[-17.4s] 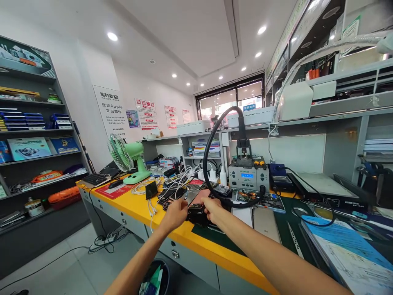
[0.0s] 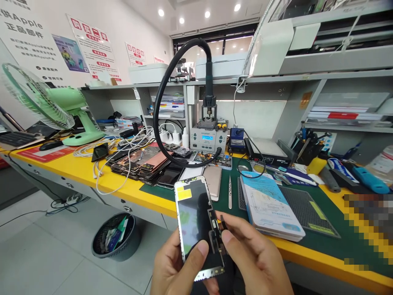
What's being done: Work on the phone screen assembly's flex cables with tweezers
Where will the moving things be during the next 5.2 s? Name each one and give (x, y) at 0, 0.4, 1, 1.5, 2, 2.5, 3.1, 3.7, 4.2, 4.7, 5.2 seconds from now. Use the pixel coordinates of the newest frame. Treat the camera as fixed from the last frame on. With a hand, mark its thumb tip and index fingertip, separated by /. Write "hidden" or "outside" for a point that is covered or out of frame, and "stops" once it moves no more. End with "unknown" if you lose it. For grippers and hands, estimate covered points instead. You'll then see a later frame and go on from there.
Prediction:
black phone screen assembly with yellow tab: (198, 227) (231, 188) (263, 161) (274, 184) (269, 190) (266, 195) (268, 196) (270, 192) (265, 185) stops
left hand: (213, 240)/(210, 228) (245, 201)/(241, 198) (275, 163)/(274, 163) (253, 159)/(250, 162) (261, 184)/(260, 177) (265, 178)/(266, 182) (263, 181)/(270, 174) (264, 180)/(276, 177) (260, 175)/(270, 170) (259, 174)/(262, 179) (258, 176)/(268, 179)
right hand: (221, 229)/(214, 212) (251, 195)/(242, 190) (274, 167)/(268, 162) (292, 179)/(279, 175) (285, 183)/(272, 175) (274, 180)/(272, 186) (273, 181)/(275, 186) (275, 178)/(274, 183) (278, 178)/(275, 174) (277, 179)/(275, 180) (276, 178)/(273, 178)

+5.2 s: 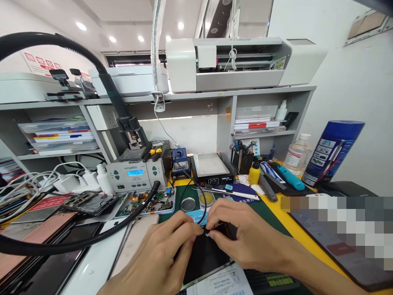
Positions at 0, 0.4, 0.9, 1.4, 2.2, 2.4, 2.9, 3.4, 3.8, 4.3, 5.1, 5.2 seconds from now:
black phone screen assembly with yellow tab: (200, 256) (201, 258) (200, 257) (200, 255) (195, 237) (194, 237) (194, 238) (195, 236) (195, 243) (193, 243) (192, 246) (191, 247)
left hand: (190, 237)/(203, 238) (190, 237)/(211, 224) (190, 239)/(210, 221) (187, 240)/(209, 221) (178, 235)/(198, 212) (177, 232)/(199, 211) (181, 227)/(203, 209) (181, 229)/(199, 208) (183, 232)/(196, 207) (178, 234)/(201, 220) (177, 228)/(203, 227) (179, 225)/(203, 223)
right hand: (214, 231)/(209, 234) (213, 232)/(209, 233) (213, 227)/(209, 234) (217, 231)/(209, 237) (199, 227)/(200, 239) (198, 228)/(203, 240) (199, 230)/(204, 242) (214, 208)/(214, 220) (209, 221)/(201, 224) (222, 222)/(217, 226) (217, 220)/(210, 216) (214, 224)/(210, 218)

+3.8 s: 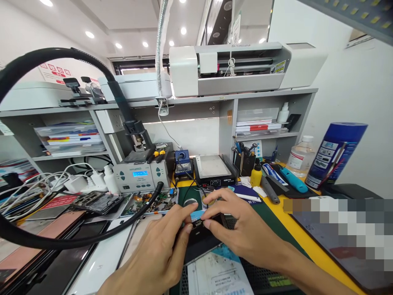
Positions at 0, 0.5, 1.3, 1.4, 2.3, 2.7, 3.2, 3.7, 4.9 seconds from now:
black phone screen assembly with yellow tab: (196, 241) (195, 241) (193, 243) (193, 244) (195, 253) (200, 252) (202, 252) (202, 252) (200, 244)
left hand: (186, 230)/(198, 207) (181, 232)/(202, 219) (180, 226)/(204, 225) (181, 223)/(204, 222) (191, 220)/(195, 213) (191, 220)/(194, 213) (190, 222)/(193, 212) (188, 221)/(194, 212) (184, 229)/(196, 215)
right hand: (210, 220)/(203, 223) (223, 222)/(218, 224) (217, 219)/(211, 215) (214, 223)/(211, 217) (215, 219)/(213, 223) (217, 217)/(216, 224) (216, 216)/(214, 224) (215, 217)/(214, 224) (224, 216)/(223, 215)

